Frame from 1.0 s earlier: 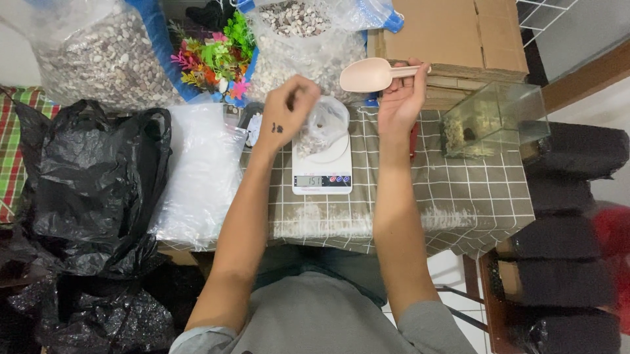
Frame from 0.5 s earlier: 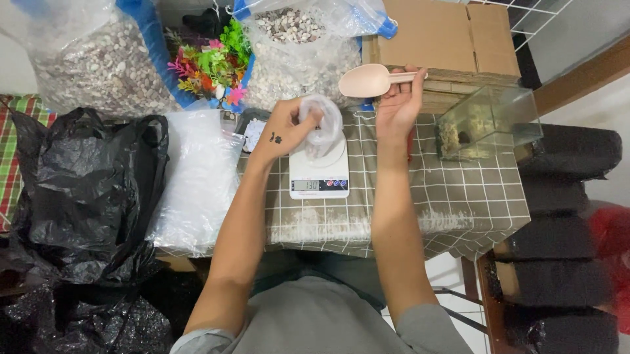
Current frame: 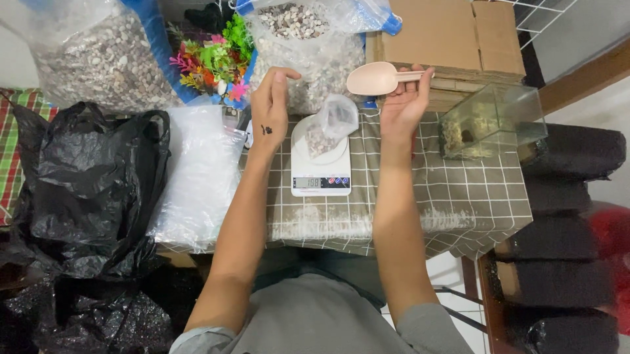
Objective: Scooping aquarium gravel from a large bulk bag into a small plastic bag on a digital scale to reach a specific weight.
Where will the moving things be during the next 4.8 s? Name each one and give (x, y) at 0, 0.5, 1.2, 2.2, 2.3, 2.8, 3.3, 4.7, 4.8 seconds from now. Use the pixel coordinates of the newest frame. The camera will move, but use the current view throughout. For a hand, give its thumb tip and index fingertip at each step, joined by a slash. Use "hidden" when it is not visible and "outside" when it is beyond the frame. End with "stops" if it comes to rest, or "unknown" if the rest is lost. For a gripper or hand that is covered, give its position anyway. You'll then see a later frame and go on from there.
pale pink plastic scoop: (383, 78) (388, 85) (361, 96) (348, 107) (350, 106) (343, 113) (356, 106) stops
small clear plastic bag of gravel: (331, 126) (331, 126) (328, 124) (330, 132) (331, 132) (331, 140) (334, 134) (331, 131) (334, 128)
left hand: (281, 75)/(301, 84) (295, 77)/(307, 92) (325, 117)/(334, 82) (317, 119)/(328, 92) (318, 113)/(331, 93) (321, 133)/(326, 98) (319, 143)/(336, 106) (321, 106)/(329, 89) (315, 109)/(324, 97)
right hand: (432, 71)/(415, 67) (433, 71)/(417, 68) (403, 70)/(386, 64) (371, 74)/(357, 79) (374, 74)/(360, 77) (363, 72)/(348, 80) (382, 69)/(366, 69) (358, 97)/(360, 103) (371, 92)/(369, 97)

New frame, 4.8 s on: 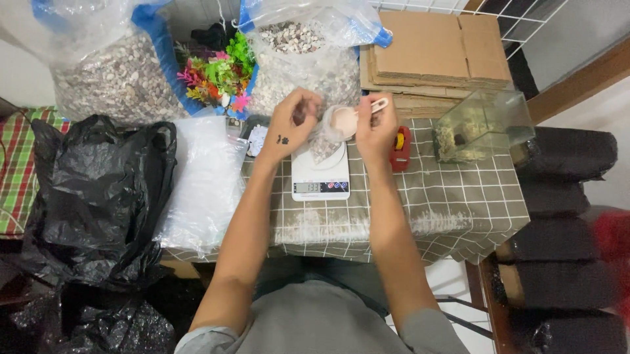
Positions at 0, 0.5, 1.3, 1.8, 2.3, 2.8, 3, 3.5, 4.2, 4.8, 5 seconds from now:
pale pink plastic scoop: (353, 116) (357, 116) (368, 110) (384, 92) (364, 61) (382, 89) (383, 93) (393, 95) stops
small clear plastic bag of gravel: (331, 135) (332, 137) (332, 140) (330, 133) (330, 133) (330, 133) (330, 133) (318, 125) (325, 137) stops
left hand: (312, 117)/(321, 105) (319, 149)/(322, 121) (324, 134)/(333, 127) (300, 110)/(314, 97) (256, 88)/(264, 81) (275, 89)/(283, 84) (319, 100)/(317, 90) (308, 97)/(312, 90) (323, 111)/(325, 99) (282, 83)/(294, 84) (294, 86)/(303, 88)
right hand: (364, 100)/(363, 105) (372, 94)/(370, 96) (401, 92)/(396, 96) (419, 87)/(413, 87) (383, 67)/(380, 56) (428, 79)/(421, 75) (430, 78)/(422, 75) (440, 81)/(428, 79) stops

